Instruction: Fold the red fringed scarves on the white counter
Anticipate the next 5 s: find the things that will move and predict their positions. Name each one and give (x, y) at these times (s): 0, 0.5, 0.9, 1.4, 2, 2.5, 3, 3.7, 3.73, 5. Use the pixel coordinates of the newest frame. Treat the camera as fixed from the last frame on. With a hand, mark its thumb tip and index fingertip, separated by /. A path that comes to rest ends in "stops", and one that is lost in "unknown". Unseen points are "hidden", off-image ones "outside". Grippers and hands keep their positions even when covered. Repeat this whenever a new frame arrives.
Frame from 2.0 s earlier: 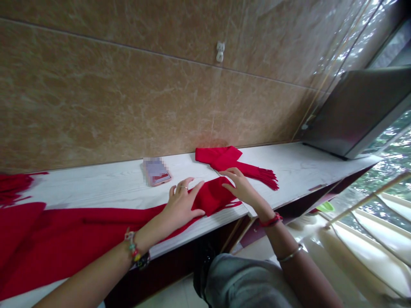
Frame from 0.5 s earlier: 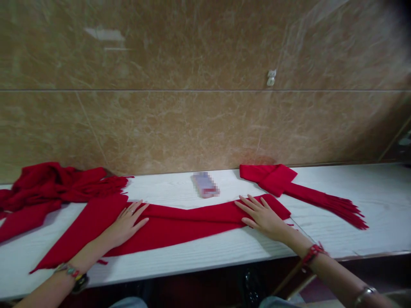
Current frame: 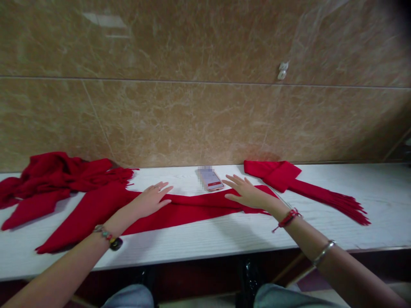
long red fringed scarf: (179, 211) (174, 213) (173, 215) (174, 216) (179, 220) (179, 215) (180, 219) (185, 215) (185, 215) (190, 213)
left hand: (168, 201)/(170, 189) (88, 210)/(95, 191) (125, 209)/(128, 193) (186, 187)/(187, 177) (190, 211)/(196, 199) (174, 212)/(175, 211) (187, 209)/(189, 209) (177, 209)/(180, 211) (177, 209)/(180, 211) (187, 220)/(192, 210)
right hand: (226, 199)/(221, 185) (203, 221)/(198, 207) (204, 221)/(197, 208) (217, 168)/(208, 167) (217, 194)/(210, 186) (219, 185)/(211, 184) (216, 175)/(211, 172) (215, 209)/(207, 207) (215, 208)/(208, 208) (215, 177)/(210, 177)

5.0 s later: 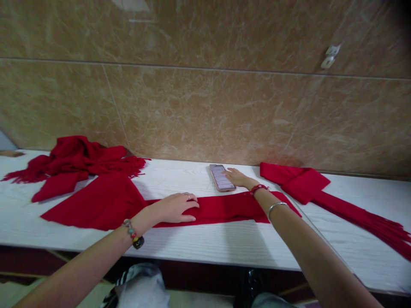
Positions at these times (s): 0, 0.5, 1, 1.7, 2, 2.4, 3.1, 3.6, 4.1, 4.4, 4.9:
long red fringed scarf: (198, 210) (195, 211) (195, 210) (192, 211) (191, 211) (190, 211) (193, 212) (183, 209) (178, 210) (180, 211) (182, 211)
left hand: (194, 218)/(200, 208) (183, 215)/(191, 214) (178, 216)/(187, 213) (176, 214)/(178, 215) (167, 215)/(169, 215) (164, 213)/(168, 214) (196, 223)/(202, 207) (205, 216)/(208, 202) unknown
right hand: (226, 175)/(221, 175) (232, 190)/(226, 186) (233, 189)/(226, 182) (218, 218)/(209, 212) (223, 213)/(214, 212) (228, 213)/(221, 214) (221, 233)/(210, 215) (215, 211)/(212, 196) (271, 205)/(262, 201) (263, 203)/(256, 189) (268, 213)/(258, 200)

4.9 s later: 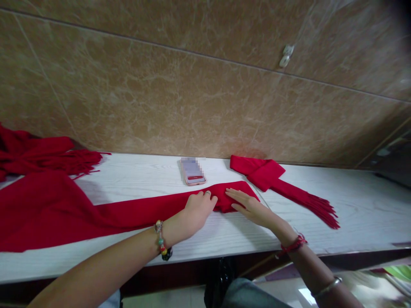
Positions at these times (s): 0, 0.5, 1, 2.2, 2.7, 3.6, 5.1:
long red fringed scarf: (143, 212) (140, 211) (141, 213) (143, 213) (144, 215) (146, 214) (159, 212)
left hand: (205, 204)/(212, 202) (196, 206)/(204, 206) (199, 205)/(203, 201) (202, 212)/(217, 201) (201, 220)/(218, 215) (226, 219)/(225, 200) (10, 203)/(9, 187)
right hand: (232, 205)/(223, 193) (220, 211)/(212, 191) (221, 200)/(212, 193) (240, 204)/(230, 197) (240, 210)/(232, 206) (245, 200)/(238, 194) (85, 244)/(95, 211)

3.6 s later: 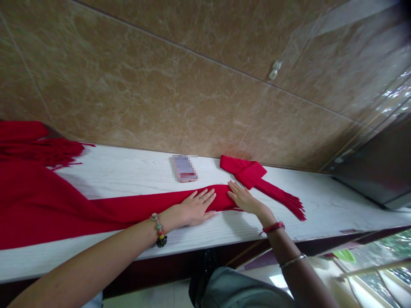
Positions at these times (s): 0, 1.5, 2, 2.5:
long red fringed scarf: (136, 210) (151, 207) (154, 207) (122, 215)
left hand: (217, 213)/(215, 196) outside outside (8, 203)/(34, 203)
right hand: (233, 196)/(226, 191) (69, 240)/(78, 206) (73, 234)/(76, 209) (133, 236)/(125, 208)

